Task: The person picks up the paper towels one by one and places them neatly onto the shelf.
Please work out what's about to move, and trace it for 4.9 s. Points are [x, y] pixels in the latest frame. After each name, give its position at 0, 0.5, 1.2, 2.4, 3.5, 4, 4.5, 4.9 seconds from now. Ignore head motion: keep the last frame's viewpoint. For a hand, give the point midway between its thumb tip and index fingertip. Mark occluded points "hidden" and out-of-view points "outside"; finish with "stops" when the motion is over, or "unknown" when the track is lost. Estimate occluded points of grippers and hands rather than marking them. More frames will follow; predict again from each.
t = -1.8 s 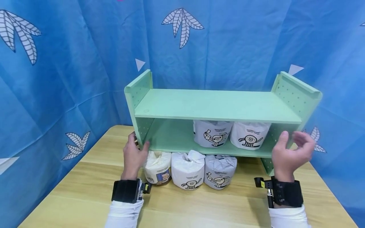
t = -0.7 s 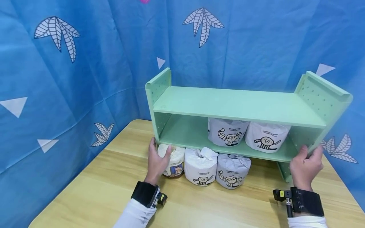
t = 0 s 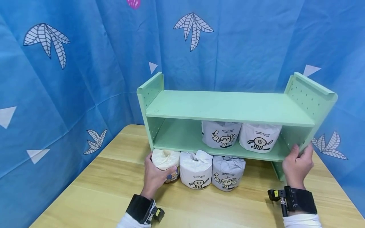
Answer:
cream paper roll with colorful cartoon wrapper: [166, 166] [166, 167] [165, 171] [165, 162] [167, 148] [172, 146] [175, 142] [175, 140]
left hand: [159, 161] [159, 161] [156, 165] [156, 156] [157, 140] [162, 138] [165, 134] [166, 131]

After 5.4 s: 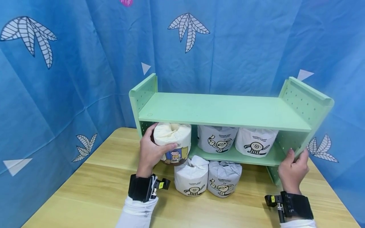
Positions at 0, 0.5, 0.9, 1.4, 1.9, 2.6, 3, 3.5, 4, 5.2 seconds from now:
cream paper roll with colorful cartoon wrapper: [173, 143] [174, 140] [175, 139] [177, 138] [179, 138] [182, 136] stops
left hand: [163, 133] [164, 131] [167, 129] [169, 128] [172, 127] [174, 129] [174, 128] [169, 126] [164, 129] [141, 128]
right hand: [294, 145] [294, 146] [294, 146] [294, 146] [293, 145] [293, 144] [293, 145] [292, 146] [293, 146] [277, 160]

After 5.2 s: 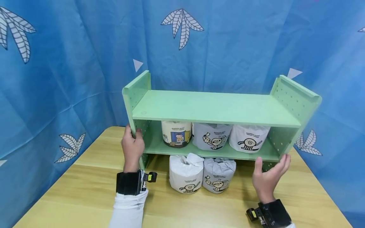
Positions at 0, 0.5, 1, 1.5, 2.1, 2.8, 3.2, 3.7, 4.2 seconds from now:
grey-wrapped paper roll with bird drawing: [218, 175] [218, 175] [218, 175] [218, 176] [220, 181] [220, 186] [221, 185] [223, 183] [224, 182]
right hand: [269, 155] [244, 162] [220, 165] [217, 170] [220, 175] [220, 178] [221, 177] [223, 176] [224, 174]

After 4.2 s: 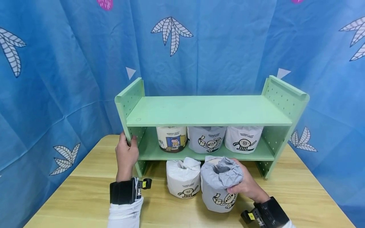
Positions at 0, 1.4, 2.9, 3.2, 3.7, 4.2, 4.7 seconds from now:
grey-wrapped paper roll with bird drawing: [221, 184] [225, 180] [227, 175] [227, 175] [227, 175] [229, 174] [230, 173]
right hand: [221, 176] [227, 173] [229, 170] [229, 169] [230, 169] [231, 169] [233, 169]

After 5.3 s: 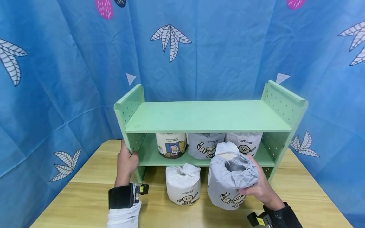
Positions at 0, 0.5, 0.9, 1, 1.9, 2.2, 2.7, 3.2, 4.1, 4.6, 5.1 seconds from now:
grey-wrapped paper roll with bird drawing: [231, 179] [230, 176] [229, 170] [229, 170] [229, 162] [230, 158] [230, 155] [229, 144] [230, 123] [228, 116] [228, 109]
right hand: [234, 174] [233, 172] [232, 167] [232, 166] [233, 157] [234, 154] [234, 150] [233, 136] [233, 115] [230, 107] [230, 100]

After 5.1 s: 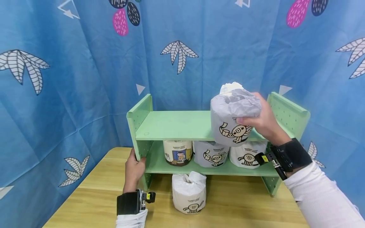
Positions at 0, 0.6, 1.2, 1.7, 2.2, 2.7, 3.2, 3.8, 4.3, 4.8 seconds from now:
left hand: [138, 152] [137, 152] [138, 152] [138, 152] [137, 153] [137, 153] [137, 153] [138, 155] [143, 172] [175, 188]
right hand: [236, 108] [235, 106] [231, 101] [232, 101] [251, 94] [301, 109] [298, 139] [281, 152] stops

